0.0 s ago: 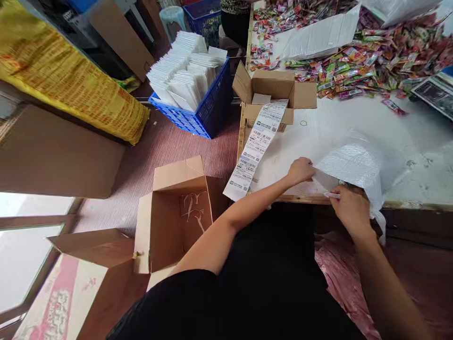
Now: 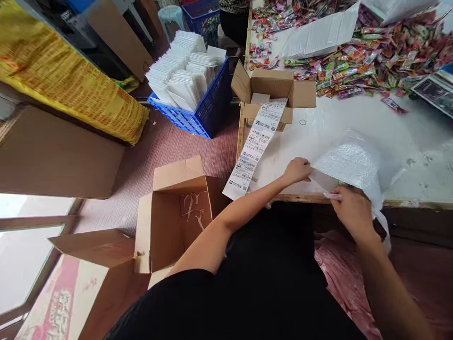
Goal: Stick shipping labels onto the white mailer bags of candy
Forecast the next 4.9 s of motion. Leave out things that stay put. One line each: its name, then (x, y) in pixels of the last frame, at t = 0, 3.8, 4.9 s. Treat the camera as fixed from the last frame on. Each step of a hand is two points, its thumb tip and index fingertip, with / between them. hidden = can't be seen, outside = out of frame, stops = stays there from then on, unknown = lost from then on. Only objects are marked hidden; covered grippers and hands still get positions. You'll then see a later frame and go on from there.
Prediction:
strip of shipping labels: (256, 145) hidden (243, 148)
white bubble mailer of candy: (352, 168) (300, 174) (300, 174)
printed shipping label: (242, 176) hidden (325, 176)

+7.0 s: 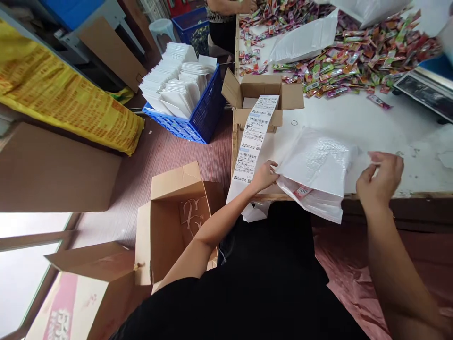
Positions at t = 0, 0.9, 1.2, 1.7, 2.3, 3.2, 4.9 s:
strip of shipping labels: (251, 144) (251, 144) (251, 144) (251, 144) (251, 144) (251, 144) (248, 154)
white bubble mailer of candy: (316, 170) (302, 175) (303, 177) (300, 180) (304, 179) (311, 186) (289, 173)
printed shipping label: (246, 164) (246, 164) (246, 164) (246, 164) (246, 164) (246, 164) (257, 204)
left hand: (280, 177)/(279, 167) (271, 212)/(264, 202) (271, 201)/(265, 205) (266, 201)/(258, 204) (261, 209)/(279, 196) (280, 172)/(279, 177) (243, 171)/(258, 170)
right hand: (356, 171)/(353, 159) (290, 197)/(290, 192) (278, 207)/(276, 208) (277, 217)/(276, 223) (347, 214)/(342, 199) (340, 199)/(331, 207) (263, 189)/(260, 186)

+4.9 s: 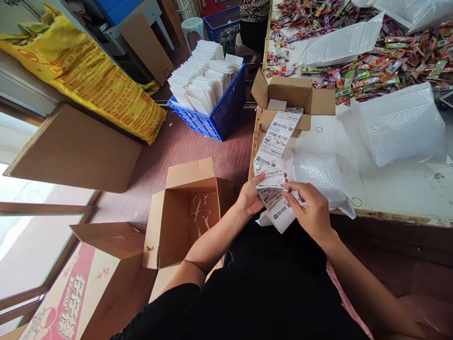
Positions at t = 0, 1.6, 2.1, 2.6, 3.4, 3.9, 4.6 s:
strip of shipping labels: (273, 156) (261, 152) (268, 152) (268, 152) (268, 152) (270, 149) (271, 149)
printed shipping label: (277, 208) (291, 185) (311, 196) (308, 192) (308, 192) hidden hidden
left hand: (265, 173)/(280, 173) (253, 177)/(257, 177) (329, 219)/(336, 208) (332, 247)/(345, 237) (206, 199)/(202, 193) (248, 174)/(246, 167) (248, 181)/(247, 176)
right hand: (287, 194)/(284, 190) (284, 196)/(288, 174) unknown

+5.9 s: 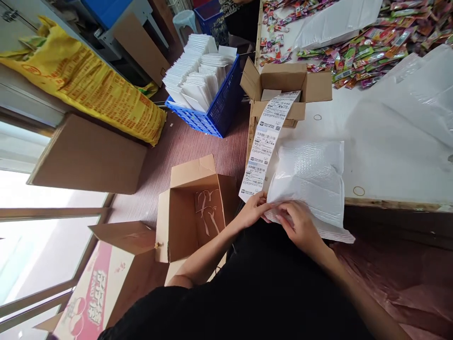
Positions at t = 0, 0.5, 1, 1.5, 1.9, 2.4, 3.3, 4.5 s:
strip of shipping labels: (263, 144) (263, 144) (263, 144) (263, 144) (263, 144) (261, 145) (273, 152) (260, 145)
white bubble mailer of candy: (310, 184) (305, 184) (311, 184) (311, 170) (331, 186) (306, 181) stops
printed shipping label: (254, 178) (254, 178) (254, 178) (254, 178) (254, 178) (247, 181) (257, 192) (322, 174)
printed shipping label: hidden hidden hidden hidden hidden hidden (275, 142) (253, 158)
thin white adhesive liner strip: hidden hidden (428, 231) (376, 261) (315, 232) (263, 235) (285, 203) hidden
left hand: (278, 206)/(274, 206) (269, 207)/(264, 208) (272, 202)/(289, 195) (282, 181)/(272, 174) (261, 157)/(248, 149) (264, 217)/(266, 218) (261, 182)/(264, 186) (257, 170)/(261, 171)
right hand: (282, 217)/(277, 213) (278, 224)/(280, 231) (381, 213)/(380, 203) (344, 199)/(341, 205) (359, 211)/(354, 200) (259, 190)/(258, 192) (280, 175)/(284, 166) (328, 155)/(331, 155)

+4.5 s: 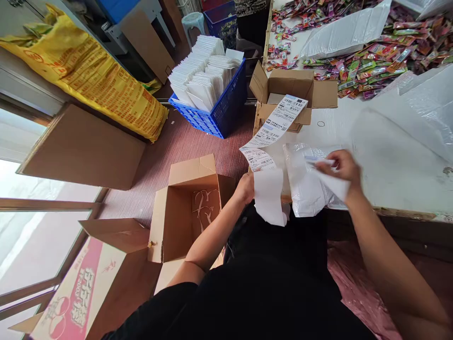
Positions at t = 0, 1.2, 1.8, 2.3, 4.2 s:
strip of shipping labels: (265, 146) (281, 145) (287, 147) (291, 141) (291, 141)
white bubble mailer of candy: (428, 113) (437, 104) (377, 145) (363, 183) (348, 195)
printed shipping label: (258, 159) (272, 168) (281, 170) stops
left hand: (261, 171)/(266, 172) (265, 173)/(269, 180) (268, 176)/(267, 171) (316, 192)/(317, 197) (326, 175)/(319, 175)
right hand: (335, 159)/(337, 160) (401, 115)/(407, 115) (380, 182)/(379, 177) (328, 207)/(322, 204) (370, 219)/(364, 229)

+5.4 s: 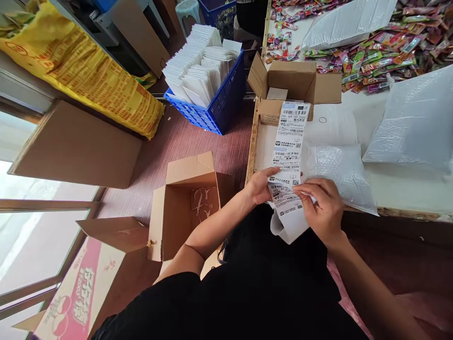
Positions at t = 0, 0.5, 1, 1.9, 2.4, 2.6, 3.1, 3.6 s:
strip of shipping labels: (289, 156) (283, 145) (267, 150) (286, 146) stops
white bubble mailer of candy: (414, 123) (414, 123) (414, 123) (414, 123) (414, 123) (414, 123) (430, 124) (357, 175)
printed shipping label: (287, 201) (286, 192) (344, 157) (313, 159) hidden hidden hidden hidden
left hand: (279, 165)/(291, 168) (277, 154)/(290, 161) (265, 164)/(266, 168) (345, 194)/(330, 156) (360, 235)/(357, 186) (333, 224)/(342, 212) (305, 205)/(308, 202) (301, 157)/(295, 162)
right hand: (306, 190)/(298, 192) (289, 192)/(281, 194) (327, 149)/(330, 143) (342, 179)/(355, 183) unknown

